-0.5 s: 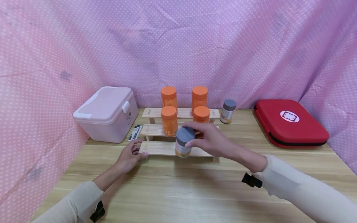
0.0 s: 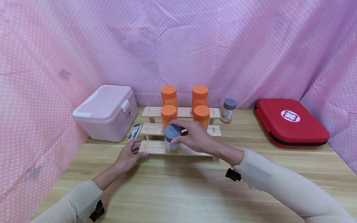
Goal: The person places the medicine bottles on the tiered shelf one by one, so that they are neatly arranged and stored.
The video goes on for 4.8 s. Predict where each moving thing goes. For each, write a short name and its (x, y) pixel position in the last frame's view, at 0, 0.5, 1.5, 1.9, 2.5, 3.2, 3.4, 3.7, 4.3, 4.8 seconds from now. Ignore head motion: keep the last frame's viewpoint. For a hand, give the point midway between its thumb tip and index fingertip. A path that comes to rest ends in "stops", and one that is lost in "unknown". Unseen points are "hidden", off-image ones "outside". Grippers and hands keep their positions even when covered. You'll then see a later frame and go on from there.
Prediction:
right hand: (168, 134) (164, 137) (164, 137) (166, 135) (207, 143) (244, 126) (243, 115) (235, 104) (229, 103) (235, 105)

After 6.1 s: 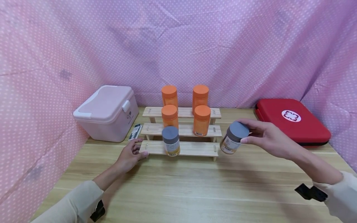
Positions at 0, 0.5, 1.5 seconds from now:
gray-capped medicine bottle: (234, 138) (213, 140) (198, 143)
right hand: (238, 132) (215, 134) (196, 139)

